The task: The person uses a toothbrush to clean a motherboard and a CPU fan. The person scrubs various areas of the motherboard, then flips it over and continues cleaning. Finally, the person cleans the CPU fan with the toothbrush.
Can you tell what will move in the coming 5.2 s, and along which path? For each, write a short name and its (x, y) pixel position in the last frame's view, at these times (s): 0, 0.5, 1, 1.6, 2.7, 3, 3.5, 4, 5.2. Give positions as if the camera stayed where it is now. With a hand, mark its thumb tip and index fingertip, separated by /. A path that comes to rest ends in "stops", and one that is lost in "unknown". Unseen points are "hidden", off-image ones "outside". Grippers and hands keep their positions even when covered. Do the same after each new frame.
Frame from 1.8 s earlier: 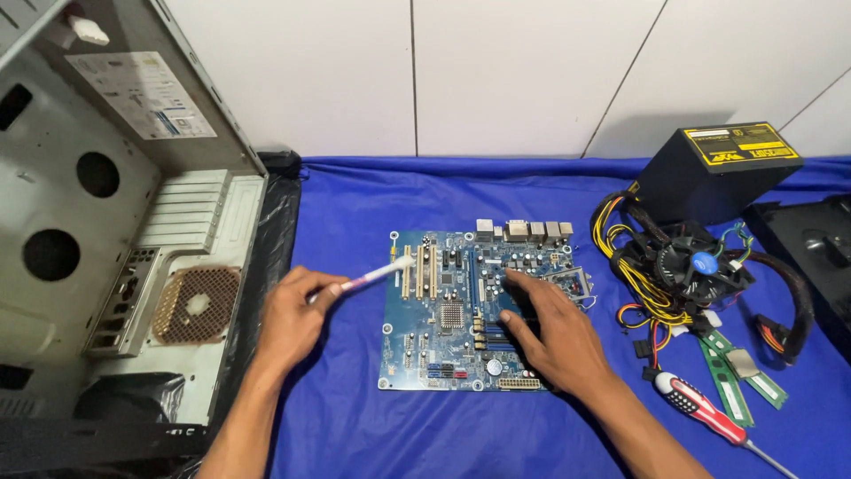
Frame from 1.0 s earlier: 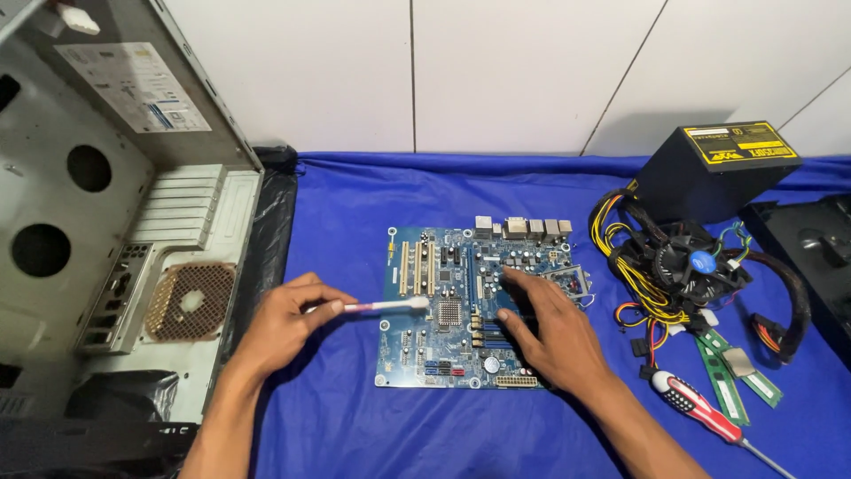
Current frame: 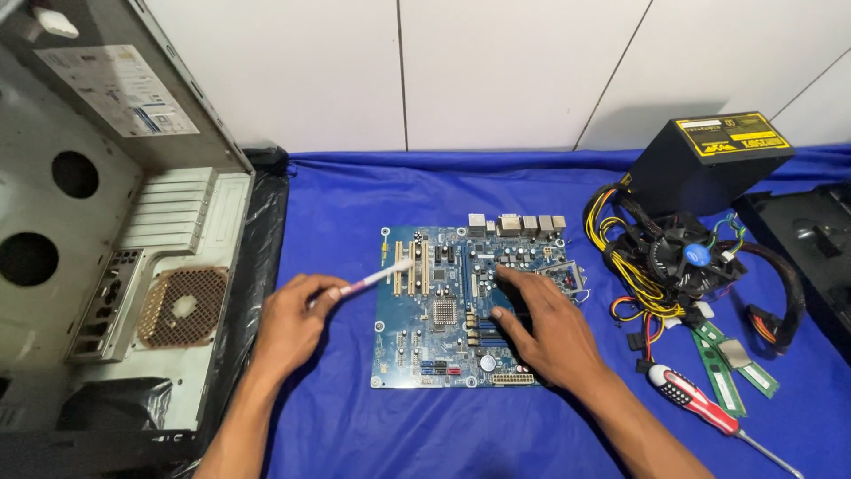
pink and white toothbrush: (362, 283) (377, 263) (365, 285) (351, 293) (362, 263) (353, 270) (360, 268) (386, 276) (396, 308)
left hand: (337, 295)/(346, 288) (355, 274)/(364, 266) (339, 294)/(348, 287) (327, 298)/(337, 291) (338, 272)/(349, 266) (328, 278)/(338, 272) (336, 277)/(346, 272) (365, 281)/(374, 276) (375, 308)/(385, 305)

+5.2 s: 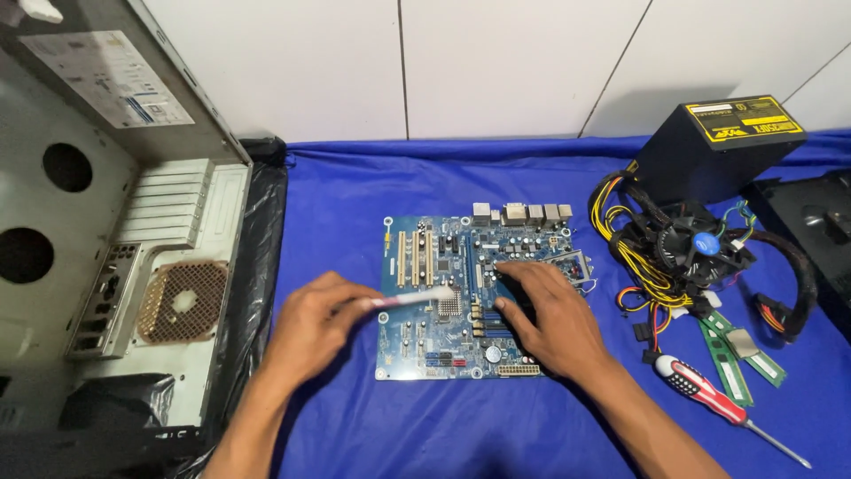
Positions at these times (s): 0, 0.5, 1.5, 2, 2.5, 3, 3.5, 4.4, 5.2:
pink and white toothbrush: (394, 301) (409, 308) (402, 313) (378, 314) (400, 332) (397, 317) (382, 310) (398, 304) (396, 305)
left hand: (372, 301)/(382, 298) (389, 312)/(399, 307) (381, 318)/(393, 313) (354, 314)/(367, 309) (378, 331)/(388, 328) (376, 316)/(386, 313) (355, 313)/(366, 308) (375, 309)/(383, 306) (374, 313)/(384, 306)
right hand: (500, 301)/(498, 269) (498, 302)/(497, 270) (546, 270)/(554, 238) (553, 264)/(565, 233) (549, 268)/(558, 237) stops

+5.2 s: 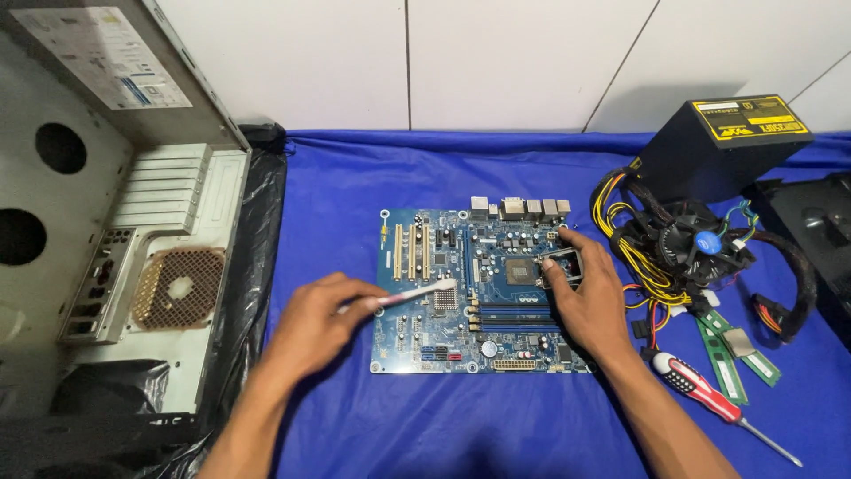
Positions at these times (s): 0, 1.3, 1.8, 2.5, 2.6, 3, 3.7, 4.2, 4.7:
pink and white toothbrush: (398, 297) (392, 299) (413, 310) (411, 310) (403, 306) (397, 305) (399, 297) (395, 296) (364, 254)
left hand: (376, 304)/(386, 298) (371, 304)/(380, 299) (387, 317)/(399, 309) (391, 318)/(402, 310) (381, 314)/(391, 308) (376, 307)/(386, 301) (377, 302)/(387, 298) (374, 305)/(384, 298) (336, 264)/(349, 264)

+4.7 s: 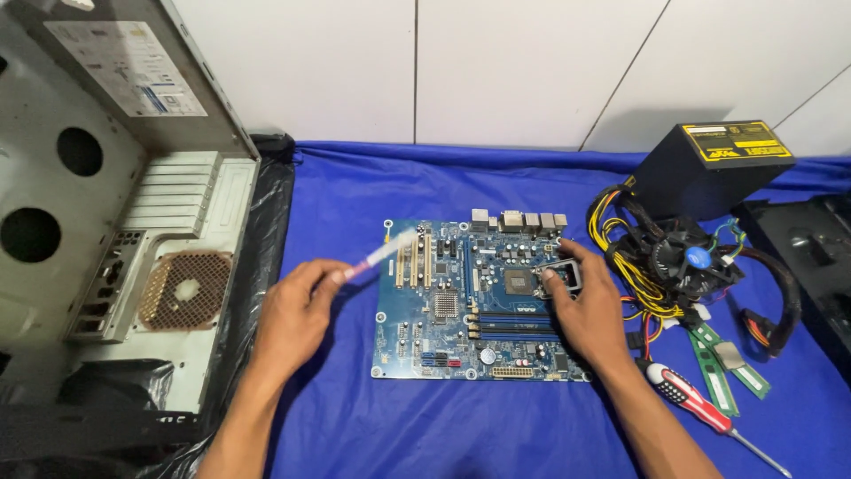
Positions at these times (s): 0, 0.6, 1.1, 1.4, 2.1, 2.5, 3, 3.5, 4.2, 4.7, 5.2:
pink and white toothbrush: (367, 263) (366, 276) (333, 236) (314, 202) (448, 104) (450, 132) (409, 121) (325, 210) (412, 212) (421, 216) (459, 221)
blue motherboard: (476, 298) (476, 298) (458, 287) (431, 286) (497, 244) (506, 239) (513, 260) (730, 243) stops
CPU fan with round heatsink: (695, 263) (695, 263) (695, 263) (695, 263) (695, 263) (695, 263) (695, 263) (695, 263) (779, 221) outside (624, 213)
left hand: (340, 273)/(352, 273) (382, 306)/(371, 303) (351, 274)/(346, 268) (324, 235)/(319, 230) (431, 122)/(436, 117) (440, 144)/(443, 142) (396, 145)/(405, 136) (330, 237)/(339, 231) (404, 237)/(412, 233) (412, 240)/(417, 241) (462, 262)/(459, 241)
right hand: (548, 275)/(562, 244) (560, 266)/(571, 265) (543, 265)/(542, 257) (523, 267)/(527, 263) (506, 325)/(501, 312) (491, 311)/(490, 303) (484, 315)/(484, 301) (732, 229)/(755, 184) (700, 256)/(726, 185) outside (647, 185)/(623, 144)

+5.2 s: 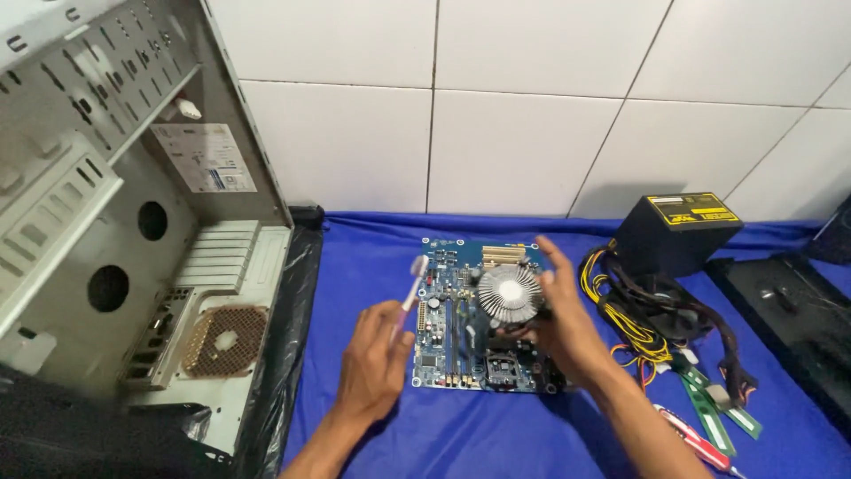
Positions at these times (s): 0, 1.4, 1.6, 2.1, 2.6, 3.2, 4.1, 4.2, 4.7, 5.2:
pink and white toothbrush: (408, 301) (487, 355) (521, 351) (567, 310) (569, 311) (582, 245) (574, 281) (570, 304) (568, 324) (555, 303)
blue motherboard: (485, 311) (485, 311) (485, 311) (485, 311) (491, 292) (501, 214) (492, 211) stops
CPU fan with round heatsink: (509, 297) (447, 336) (461, 325) (432, 319) (415, 299) (414, 216) (466, 299) (469, 312) (473, 325) (469, 329)
left hand: (407, 334)/(411, 317) (459, 373)/(455, 309) (480, 384)/(435, 296) (448, 368)/(421, 306) (425, 330)/(394, 291) (423, 233)/(400, 214) (469, 339)/(446, 294) (474, 353)/(447, 296) (480, 372)/(455, 310) (473, 376)/(447, 308)
right hand: (542, 273)/(535, 239) (453, 380)/(464, 345) (487, 348)/(485, 331) (546, 318)/(540, 305) (537, 317)/(558, 310) (554, 247)/(578, 234) (564, 292)/(553, 269) (563, 308)/(551, 296) (567, 333)/(572, 333) (566, 327)/(551, 299)

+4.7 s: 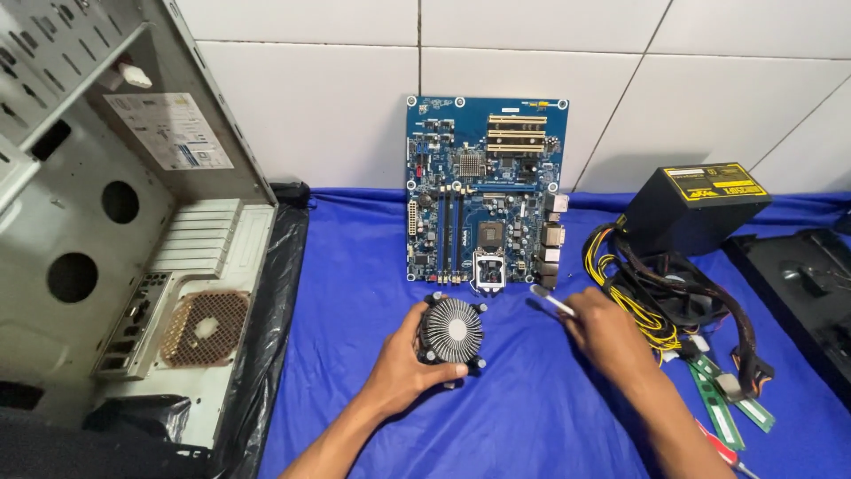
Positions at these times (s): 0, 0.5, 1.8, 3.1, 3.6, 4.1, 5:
pink and white toothbrush: (569, 311) (554, 292) (513, 326) (514, 330) (517, 330) (515, 328) (497, 340)
CPU fan with round heatsink: (452, 333) (452, 331) (461, 345) (471, 350) stops
left hand: (469, 370)/(444, 300) (462, 373)/(437, 297) (468, 385)/(454, 307) (477, 392)/(461, 313) (478, 394)/(467, 312) (476, 395)/(464, 313) (476, 394)/(455, 331)
right hand: (567, 320)/(572, 321) (565, 318)/(550, 287) (518, 331)/(520, 321) (521, 331)/(523, 331) (531, 315)/(534, 329) (528, 317)/(532, 323) (512, 327)/(523, 335)

